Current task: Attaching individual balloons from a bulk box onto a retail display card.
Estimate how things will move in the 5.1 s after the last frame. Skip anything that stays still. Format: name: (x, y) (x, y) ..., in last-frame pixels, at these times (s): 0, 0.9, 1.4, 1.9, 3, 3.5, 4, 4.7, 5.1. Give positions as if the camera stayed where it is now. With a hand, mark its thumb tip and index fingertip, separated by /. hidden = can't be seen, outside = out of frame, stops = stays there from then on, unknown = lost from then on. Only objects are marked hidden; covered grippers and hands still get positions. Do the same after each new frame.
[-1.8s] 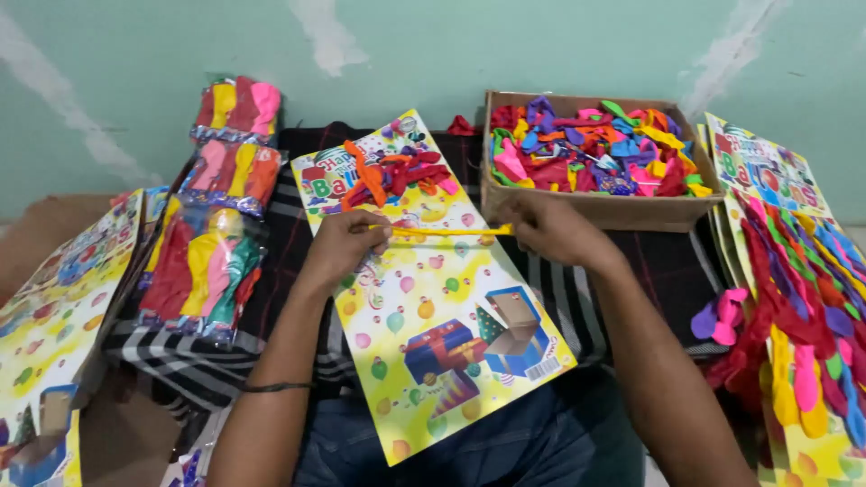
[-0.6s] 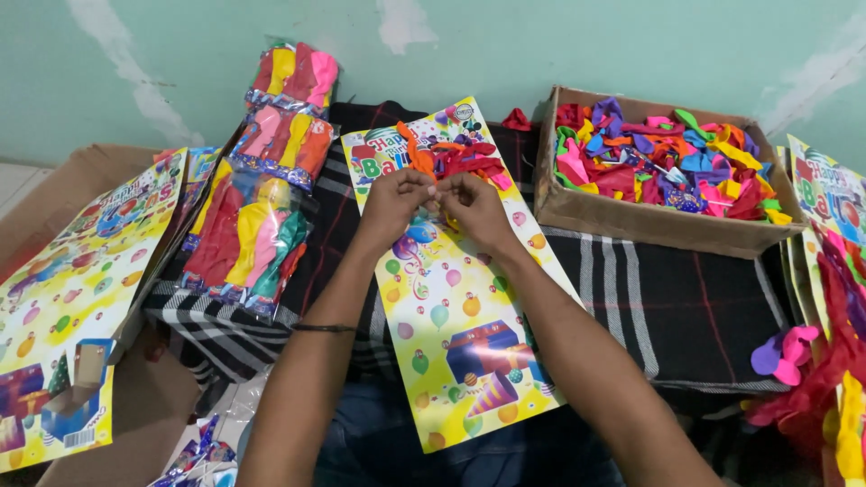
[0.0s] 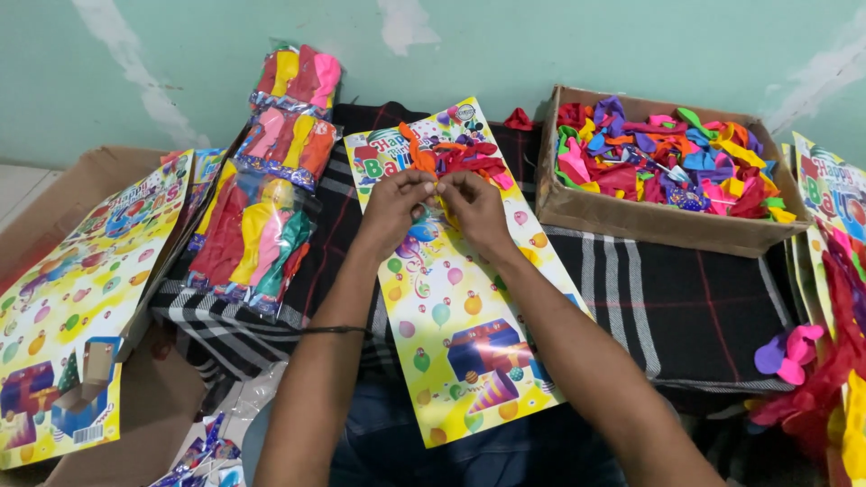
yellow balloon: (448, 216) (491, 242) (482, 239) hidden hidden hidden hidden (458, 190) (465, 178)
left hand: (432, 186)/(433, 177) (366, 189)/(358, 166) (368, 177)/(368, 165) (356, 178)/(351, 168) (359, 170)/(350, 167) (355, 173)/(348, 166) (356, 174)/(349, 168) (366, 206)/(364, 187) (367, 207)/(367, 187)
right hand: (441, 187)/(440, 185) (461, 188)/(457, 184) (449, 190)/(452, 189) (438, 211)/(446, 199) (445, 217)/(449, 198) (446, 214)/(442, 211) (446, 214)/(450, 214) (467, 184)/(461, 169) (478, 200)/(466, 184)

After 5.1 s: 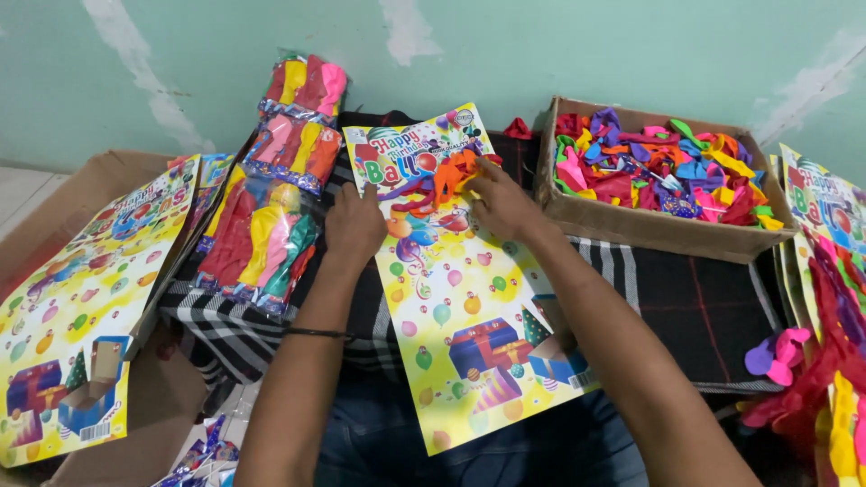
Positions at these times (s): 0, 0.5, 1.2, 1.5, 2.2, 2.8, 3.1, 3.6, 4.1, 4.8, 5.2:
yellow balloon: (464, 183) (490, 182) stops
blue balloon: hidden hidden hidden hidden (685, 167) (658, 191) (484, 262) (476, 268) (465, 265) (464, 257) (475, 277)
left hand: (368, 211)/(368, 191) (371, 219)/(372, 201) (559, 151)/(560, 142) (672, 180)/(679, 165) (668, 160)/(679, 158) (595, 146)/(600, 137) (464, 232)/(467, 230) (440, 234)/(442, 226) (438, 225)/(439, 222) (444, 196)/(438, 190) (398, 188)/(375, 190)
right hand: (477, 205)/(465, 189) (491, 221)/(483, 207) (695, 175)/(686, 164) (707, 182)/(701, 166) (702, 174)/(702, 177) (654, 153)/(640, 141) (476, 236)/(474, 230) (454, 219)/(451, 215) (445, 231)/(445, 220) (448, 202)/(445, 190) (451, 219)/(445, 220)

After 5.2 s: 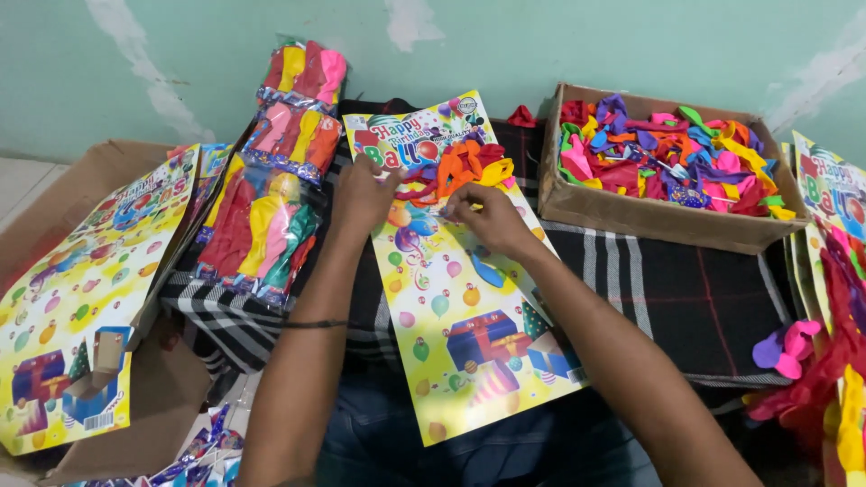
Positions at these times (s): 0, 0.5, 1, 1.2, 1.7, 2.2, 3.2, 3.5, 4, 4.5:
blue balloon: (480, 264) hidden hidden hidden (407, 202) (404, 213) (435, 206) (424, 176) (407, 163) (407, 163)
left hand: (403, 175)/(379, 177) (369, 199)/(364, 180) (368, 197)/(361, 182) (366, 194)/(361, 184) (365, 195)/(360, 187) (366, 196)/(359, 189) (372, 199)/(366, 190) (371, 200)/(371, 193) (388, 210)/(382, 206) (390, 214)/(387, 213)
right hand: (456, 206)/(450, 207) (390, 202)/(386, 196) (389, 205)/(388, 197) (388, 204)/(387, 195) (389, 205)/(388, 198) (409, 230)/(389, 204) (460, 200)/(463, 192) (429, 153)/(436, 154) (420, 224)/(399, 202) (442, 237)/(419, 209)

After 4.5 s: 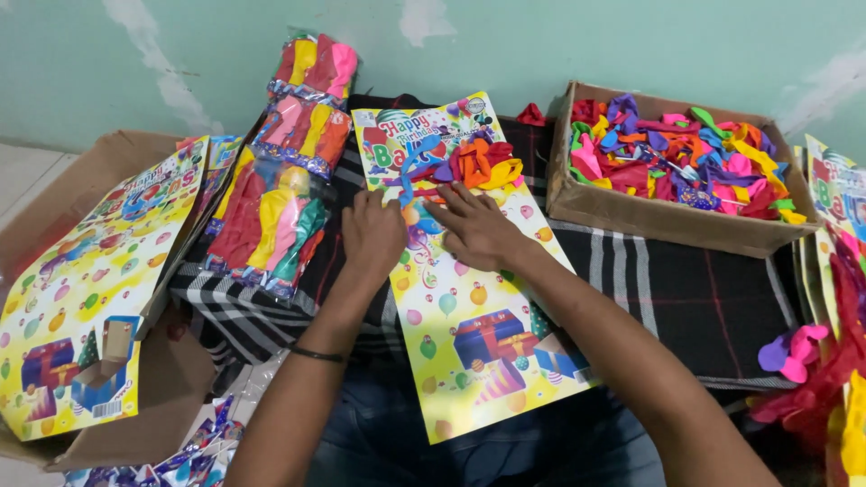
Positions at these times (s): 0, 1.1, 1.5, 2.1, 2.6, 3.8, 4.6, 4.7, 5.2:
blue balloon: hidden hidden hidden (626, 183) (487, 211) (432, 230) (424, 225) stops
left hand: (398, 212)/(395, 211) (597, 143)/(594, 139) (608, 127)/(608, 125) (608, 84)/(607, 80) (412, 221)/(413, 225) (372, 193)/(367, 181) stops
right hand: (449, 235)/(426, 207) (639, 148)/(635, 142) (630, 129)/(622, 121) (628, 90)/(629, 90) (568, 204)/(561, 181) (417, 206)/(416, 196) (420, 208)/(413, 202) stops

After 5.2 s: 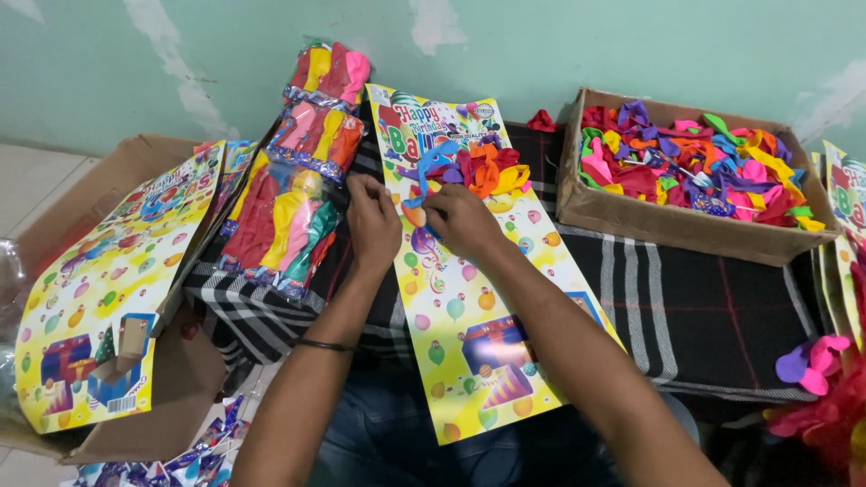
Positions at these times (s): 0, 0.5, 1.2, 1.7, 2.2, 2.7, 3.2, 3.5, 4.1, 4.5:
blue balloon: (432, 229) (431, 219) (432, 226) (444, 232) (459, 208) (439, 158) stops
left hand: (383, 193)/(379, 188) (383, 192)/(379, 188) (380, 191)/(375, 187) (398, 204)/(398, 189) (424, 215)/(425, 211) (418, 215)/(425, 207) (435, 232)/(419, 203) (467, 198)/(455, 155) (643, 154)/(648, 146) (684, 94)/(682, 97)
right hand: (426, 211)/(426, 208) (438, 231)/(429, 211) (427, 236)/(422, 208) (469, 256)/(480, 227) (488, 190)/(489, 189) (455, 215)/(443, 196) (455, 233)/(446, 200) (577, 182)/(557, 170) (700, 155)/(696, 150) (776, 80)/(766, 88)

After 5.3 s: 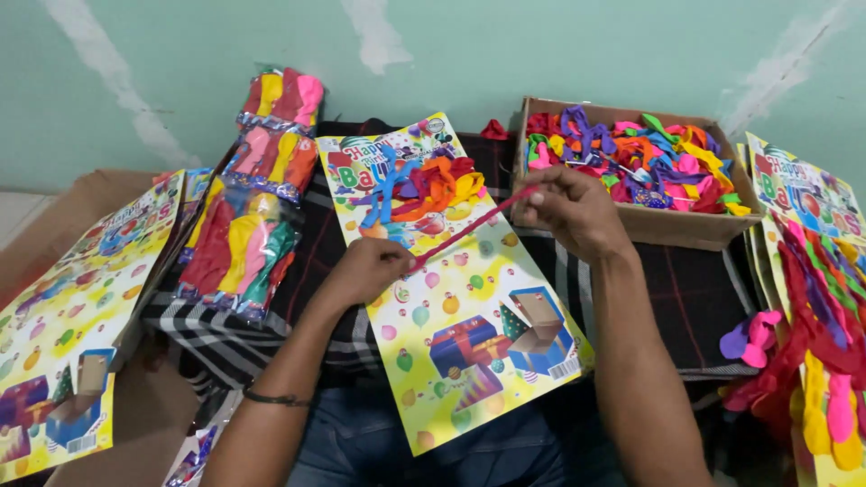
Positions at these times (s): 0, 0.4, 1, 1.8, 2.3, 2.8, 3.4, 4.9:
red balloon: (471, 226) (427, 217) (411, 218) (412, 218) (408, 216) (400, 212) (398, 213) (405, 213)
left hand: (405, 268)/(410, 265) (407, 208)/(412, 193) (402, 206)/(405, 194) (403, 203)/(405, 196) (401, 201)/(401, 197) (399, 199)/(399, 196) (393, 196)/(394, 197) (342, 204)/(334, 191)
right hand: (533, 197)/(528, 176) (416, 193)/(415, 186) (413, 206)/(408, 195) (410, 202)/(409, 194) (409, 201)/(405, 199) (400, 207)/(401, 196) (400, 204)/(394, 194) (404, 215)/(402, 211)

